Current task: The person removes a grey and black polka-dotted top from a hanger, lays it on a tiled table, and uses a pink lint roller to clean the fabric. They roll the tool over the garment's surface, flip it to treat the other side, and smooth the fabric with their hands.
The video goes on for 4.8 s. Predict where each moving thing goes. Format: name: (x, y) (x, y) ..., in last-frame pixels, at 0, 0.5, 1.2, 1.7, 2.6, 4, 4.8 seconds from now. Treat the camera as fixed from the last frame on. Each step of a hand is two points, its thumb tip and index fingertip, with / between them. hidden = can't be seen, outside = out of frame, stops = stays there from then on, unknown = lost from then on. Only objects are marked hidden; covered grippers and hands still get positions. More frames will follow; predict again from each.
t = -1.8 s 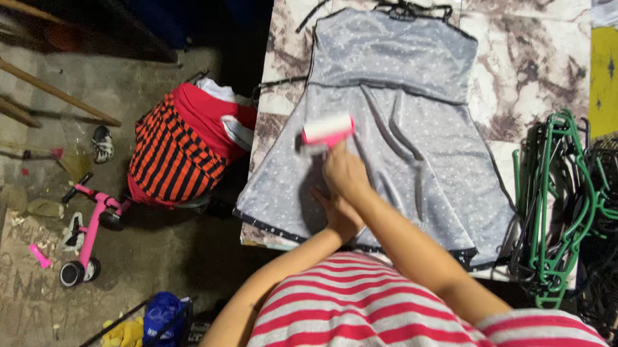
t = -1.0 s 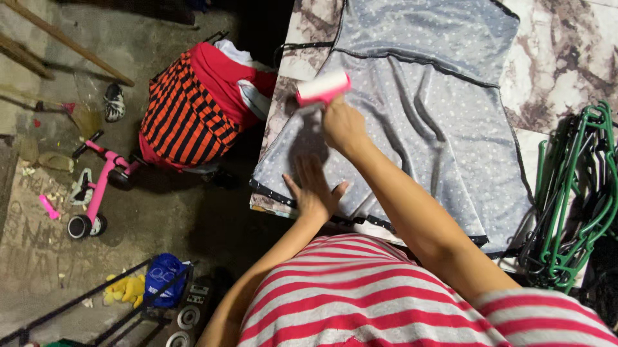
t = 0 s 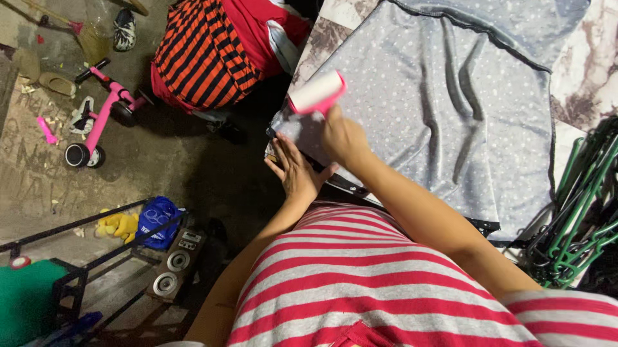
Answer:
grey and black polka-dotted top: (449, 87) (457, 82) (438, 90) (444, 92) (446, 88) (432, 125) (422, 123)
pink lint roller: (319, 96) (300, 106) (361, 87) (375, 92) (395, 178) (444, 109) (444, 71)
left hand: (337, 168)/(282, 136) (335, 168)/(278, 138) (347, 187)/(310, 137) (331, 187)/(308, 136) (371, 189)/(344, 125) (398, 162)/(392, 123) (397, 188)/(388, 129)
right hand: (328, 117)/(334, 115) (311, 131)/(319, 127) (361, 106)/(371, 108) (373, 112)/(382, 109) (394, 197)/(398, 198) (435, 123)/(446, 130) (438, 84)/(444, 90)

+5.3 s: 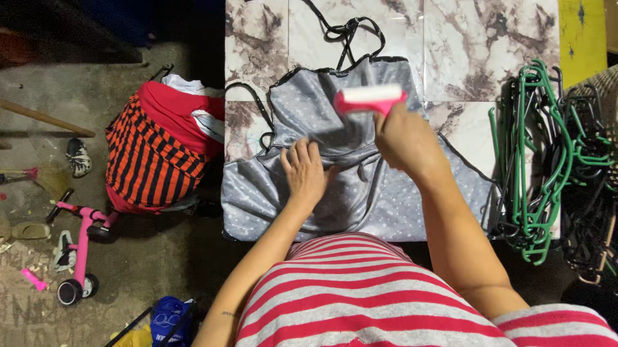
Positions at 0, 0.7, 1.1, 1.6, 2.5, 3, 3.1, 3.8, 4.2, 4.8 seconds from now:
grey and black polka-dotted top: (348, 164) (350, 141) (346, 142) (352, 139) (358, 139) (338, 139) (336, 137) (340, 140) (334, 135) (335, 138)
pink lint roller: (372, 100) (411, 70) (362, 71) (272, 59) (298, 107) outside (293, 7) (336, 41) (320, 29) (374, 68)
left hand: (335, 168)/(312, 143) (330, 106)/(310, 74) (317, 119)/(285, 92) (313, 144)/(270, 124) (304, 148)/(265, 126) (306, 134)/(263, 118) (296, 120)/(263, 105) (314, 113)/(278, 86) (329, 130)/(284, 97) (340, 105)/(325, 57)
right hand: (378, 117)/(395, 125) (404, 91)/(418, 97) (365, 97)/(377, 102) (285, 80)/(292, 77) (307, 125)/(317, 123) (295, 30)/(312, 29) (310, 45)/(326, 45) (335, 58)/(351, 62) (321, 55)/(335, 54) (374, 91)/(390, 96)

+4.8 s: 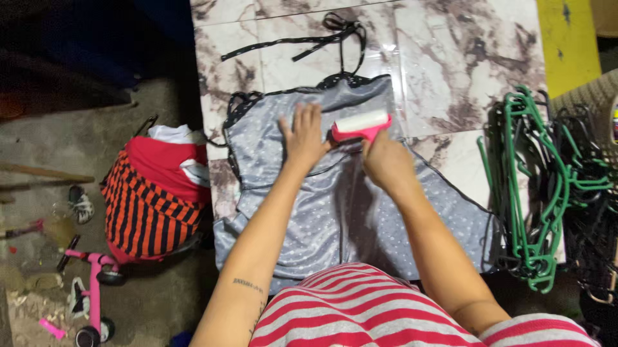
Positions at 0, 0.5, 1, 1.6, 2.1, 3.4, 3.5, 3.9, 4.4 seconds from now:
grey and black polka-dotted top: (333, 178) (336, 189) (337, 187) (337, 188) (338, 185) (335, 184) (335, 185) (347, 178) (324, 185)
pink lint roller: (362, 127) (358, 134) (369, 118) (383, 124) (383, 107) (457, 156) (460, 169) stops
left hand: (335, 144)/(314, 101) (339, 160)/(313, 126) (358, 172)/(314, 128) (355, 169)/(313, 126) (352, 169)/(312, 126) (333, 236)/(331, 231) (327, 217)/(324, 214) (345, 193)/(337, 179) (337, 214)/(338, 221)
right hand: (366, 138)/(383, 140) (357, 144)/(372, 145) (367, 134)/(382, 134) (376, 132)/(382, 132) (373, 120)/(380, 123) (427, 179)/(443, 173) (406, 216)/(417, 213) (383, 240)/(375, 230) (396, 210)/(397, 191)

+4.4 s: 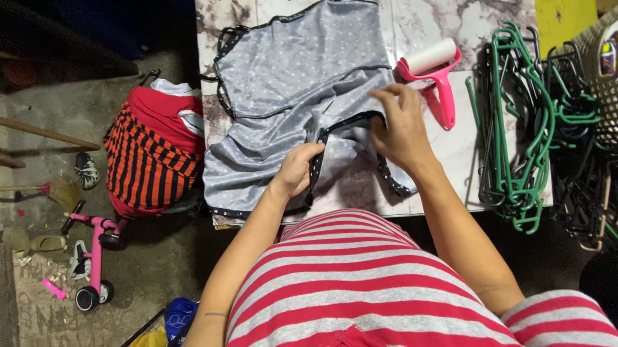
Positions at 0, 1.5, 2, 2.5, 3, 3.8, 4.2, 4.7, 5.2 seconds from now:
grey and black polka-dotted top: (304, 106) (336, 136) (362, 148) (318, 146) (325, 151) (324, 145) (321, 143) (320, 147) (327, 139)
left hand: (321, 146)/(322, 152) (311, 115)/(325, 106) (337, 146)/(350, 145) (277, 125)/(284, 115) (334, 139)/(325, 126) (261, 140)/(263, 125) (253, 129)/(245, 100) (274, 141)/(270, 109) (244, 140)/(257, 132)
right hand: (372, 120)/(370, 95) (341, 126)/(334, 123) (347, 123)/(342, 124) (353, 126)/(358, 133) (397, 87)/(380, 87) (424, 91)/(416, 77) (415, 89)/(407, 95) (381, 130)/(385, 126) (437, 94)/(438, 89)

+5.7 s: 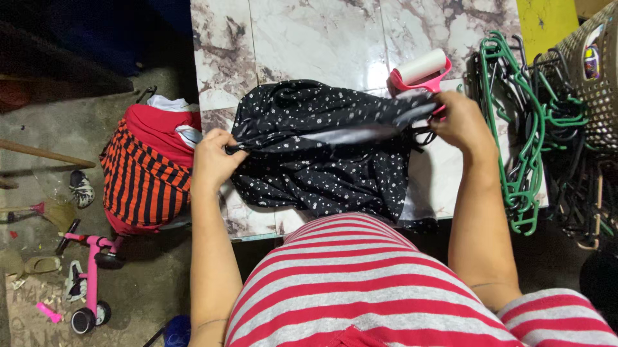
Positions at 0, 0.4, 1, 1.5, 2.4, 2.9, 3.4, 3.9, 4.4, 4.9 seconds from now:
grey and black polka-dotted top: (323, 149) (331, 162) (325, 174) (324, 135) (318, 141) (324, 141) (309, 130) (308, 153) (317, 152) (317, 156)
left hand: (247, 154)/(235, 146) (249, 154)/(250, 140) (230, 126)/(243, 130) (272, 153)/(253, 155) (277, 179)/(252, 166) (233, 165)/(242, 160) (258, 189)/(265, 175) (269, 248)/(251, 240) (302, 177)/(266, 138) (293, 143)/(273, 129)
right hand: (433, 121)/(434, 99) (453, 117)/(444, 104) (389, 96)/(388, 94) (391, 127)/(407, 125) (379, 149)/(392, 122) (430, 134)/(444, 121) (332, 202)/(322, 150) (391, 203)/(377, 174) (355, 141)/(339, 117) (338, 127)/(337, 105)

